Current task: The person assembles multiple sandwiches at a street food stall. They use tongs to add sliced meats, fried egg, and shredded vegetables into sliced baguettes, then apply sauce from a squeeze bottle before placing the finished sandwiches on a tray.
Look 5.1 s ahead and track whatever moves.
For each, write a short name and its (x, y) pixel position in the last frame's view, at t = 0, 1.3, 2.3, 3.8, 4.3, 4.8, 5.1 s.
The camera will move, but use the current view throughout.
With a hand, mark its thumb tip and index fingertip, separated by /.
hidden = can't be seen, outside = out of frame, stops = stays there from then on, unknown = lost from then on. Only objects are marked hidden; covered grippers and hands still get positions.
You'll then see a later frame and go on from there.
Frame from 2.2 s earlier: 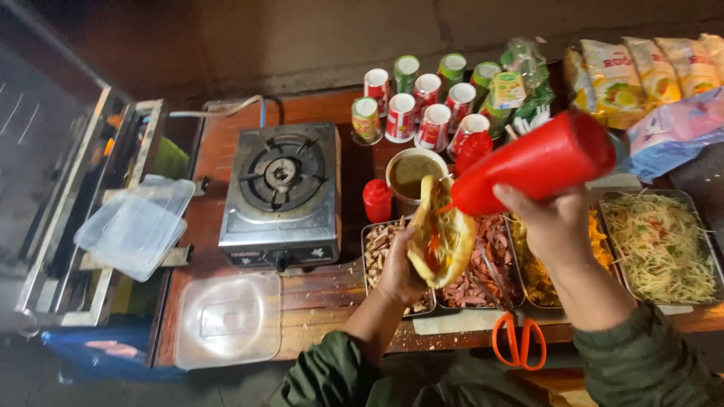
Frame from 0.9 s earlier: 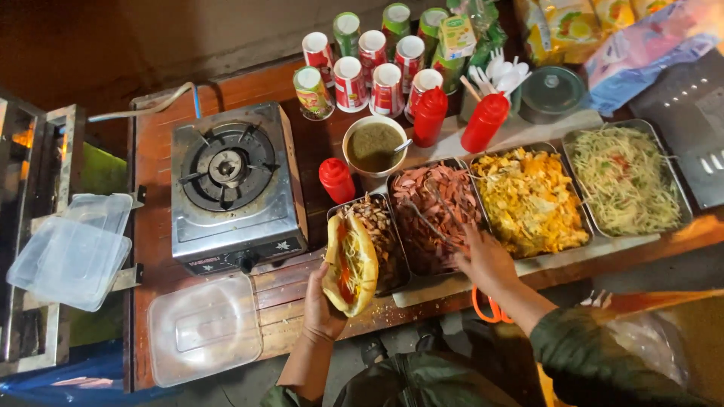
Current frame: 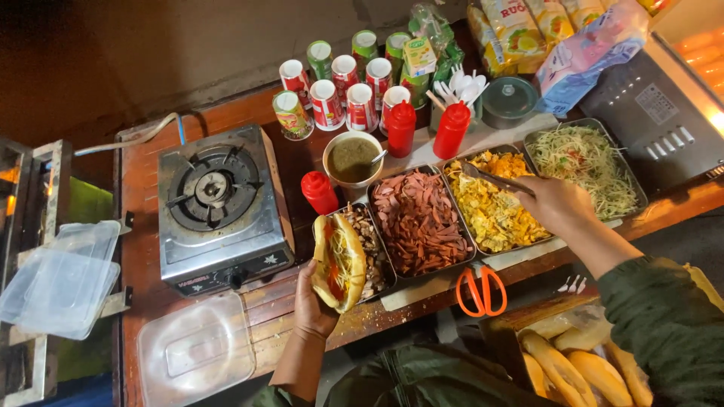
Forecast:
baguette sandwich with meat and red sauce: (338, 262) (338, 268) (349, 256) (351, 244) (333, 254) (319, 271) (321, 266)
metal tongs: (500, 182) (446, 189) (458, 206) (406, 248) (459, 224) (484, 234) (437, 240)
left hand: (315, 263)/(332, 250) (315, 267)/(338, 258) (325, 252)/(353, 247) (326, 242)/(349, 227) (310, 254)/(335, 242) (292, 272)/(313, 255) (295, 266)/(320, 252)
right hand: (520, 193)/(517, 182) (455, 202)/(459, 190) (484, 220)/(479, 205) (433, 276)/(424, 256) (480, 248)/(481, 229) (494, 253)/(495, 240) (475, 275)/(464, 253)

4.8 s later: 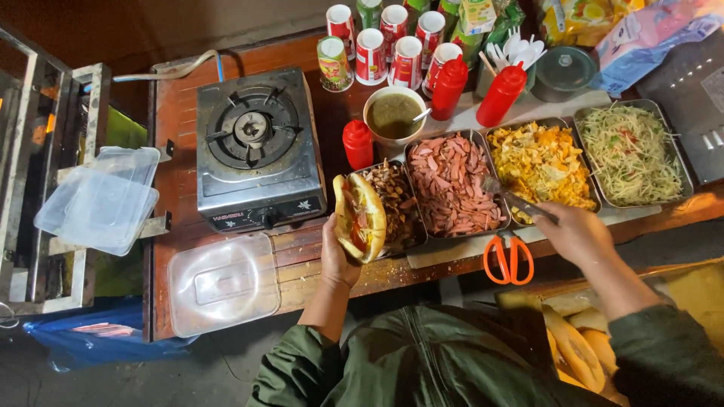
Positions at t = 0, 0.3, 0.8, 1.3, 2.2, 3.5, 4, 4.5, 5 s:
baguette sandwich with meat and red sauce: (360, 217) (364, 213) (338, 221) (328, 226) (341, 228) (329, 255) (338, 248) (342, 239) (328, 256)
metal tongs: (523, 205) (474, 205) (450, 202) (453, 198) (370, 221) (420, 201) (421, 203) (398, 194) (422, 206)
left hand: (335, 214)/(355, 202) (339, 208)/(364, 199) (315, 220)/(338, 205) (302, 226)/(322, 210) (309, 220)/(331, 207) (304, 257)/(326, 245) (320, 249)/(332, 229) (324, 246)/(328, 221) (311, 260)/(316, 237)
right hand: (538, 220)/(539, 208) (523, 235)/(512, 214) (479, 220)/(470, 197) (482, 211)/(474, 196) (404, 242)/(400, 219) (433, 215)/(439, 196) (442, 218)/(441, 205) (428, 219)/(422, 198) (441, 215)/(437, 202)

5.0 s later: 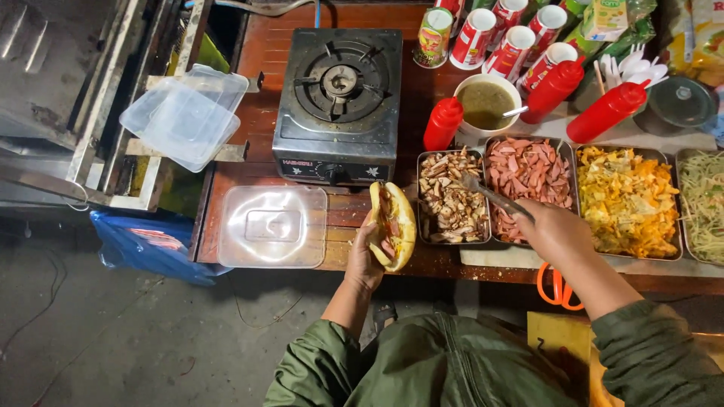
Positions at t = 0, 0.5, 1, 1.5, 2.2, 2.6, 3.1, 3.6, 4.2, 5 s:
baguette sandwich with meat and red sauce: (391, 226) (403, 221) (391, 228) (390, 226) (388, 222) (382, 227) (395, 210) (412, 200) (430, 210) (243, 220)
metal tongs: (501, 201) (469, 215) (499, 187) (509, 202) (517, 204) (508, 198) (460, 235) (565, 193) (549, 199) (549, 199)
left hand: (376, 224)/(382, 204) (387, 220)/(393, 200) (374, 226)/(378, 208) (373, 223)/(377, 204) (373, 218)/(385, 197) (365, 224)/(375, 204) (379, 208)/(388, 186) (377, 196)/(416, 184) (417, 204)/(414, 198) (247, 223)/(241, 217)
right hand: (521, 215)/(517, 202) (506, 240)/(491, 226) (520, 203)/(514, 187) (542, 222)/(534, 207) (540, 226)/(540, 210) (525, 212)/(523, 202) (505, 267)/(490, 246) (588, 225)/(596, 209) (452, 239)/(440, 232) (416, 254)/(412, 248)

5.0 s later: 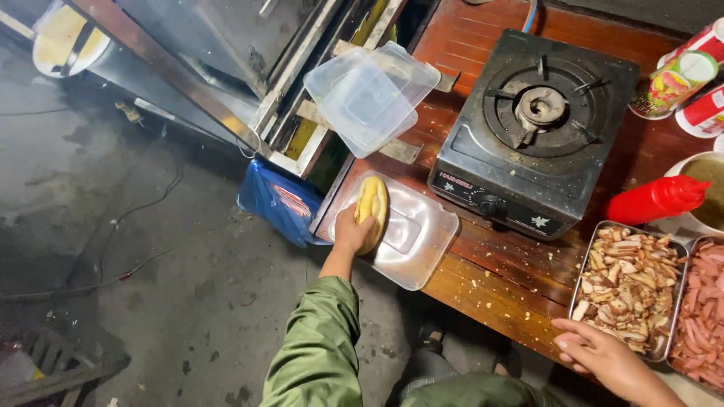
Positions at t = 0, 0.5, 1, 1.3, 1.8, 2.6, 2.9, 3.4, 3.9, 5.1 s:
baguette sandwich with meat and red sauce: (370, 213) (361, 204) (357, 200) (343, 201) stops
left hand: (373, 217)/(365, 207) (358, 209)/(355, 184) (374, 221)/(348, 185) (420, 280)/(433, 247) (436, 272)/(440, 240) (671, 345)/(679, 335) outside outside outside outside
right hand: (562, 338)/(551, 325) (626, 391)/(619, 377) (629, 394)/(621, 381) (629, 394)/(621, 381) outside/(642, 398) outside outside outside outside outside

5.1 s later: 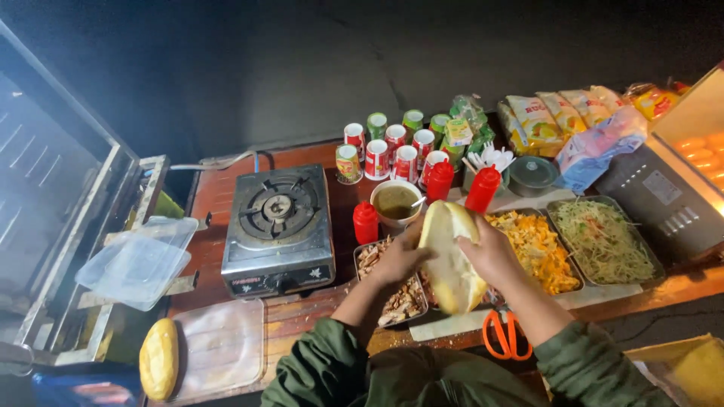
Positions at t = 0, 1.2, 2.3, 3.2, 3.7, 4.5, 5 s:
split baguette with green spread: (454, 257) (396, 247) (396, 254) (403, 222) (410, 226) (402, 255) (384, 276)
metal tongs: (472, 258) (472, 258) (472, 258) (472, 258) (472, 258) (472, 258) (502, 261)
metal spoon: (416, 203) (416, 203) (404, 195) (429, 222) (410, 204) (416, 206) (416, 206)
left hand: (439, 254)/(440, 218) (383, 263)/(384, 257) (388, 249)/(396, 256) (385, 208)/(405, 220) (394, 211)/(412, 227) (390, 247)/(406, 254) (374, 268)/(390, 276)
right hand: (452, 243)/(459, 214) (409, 276)/(408, 235) (411, 185)/(406, 186) (446, 191)/(441, 195) (421, 188)/(414, 187) (475, 276)/(482, 248) (515, 287)/(522, 271)

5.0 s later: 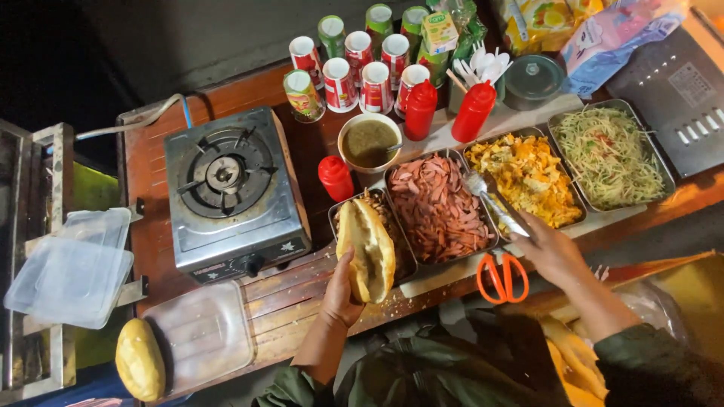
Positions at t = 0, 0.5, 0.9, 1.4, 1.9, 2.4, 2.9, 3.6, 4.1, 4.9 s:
split baguette with green spread: (365, 250) (369, 259) (440, 231) (491, 205) (437, 224) (455, 218) (437, 226) (440, 219) (441, 195) (435, 216)
metal tongs: (499, 207) (562, 198) (585, 167) (567, 194) (568, 177) (607, 196) (585, 191) (588, 193) (517, 248) (669, 167)
left hand: (352, 246)/(372, 246) (355, 258)/(371, 253) (432, 226)/(440, 226) (483, 186)/(482, 193) (423, 218)/(433, 221) (447, 212)/(457, 218) (427, 219)/(440, 220) (427, 215)/(439, 214) (422, 199)/(436, 185) (423, 214)/(427, 204)
right hand: (515, 240)/(522, 216) (564, 224)/(574, 207) (577, 194)/(580, 177) (562, 224)/(547, 196) (569, 204)/(564, 187) (605, 213)/(603, 198) (586, 207)/(576, 199) (603, 219)/(593, 196) (536, 273)/(517, 242) (651, 193)/(669, 207)

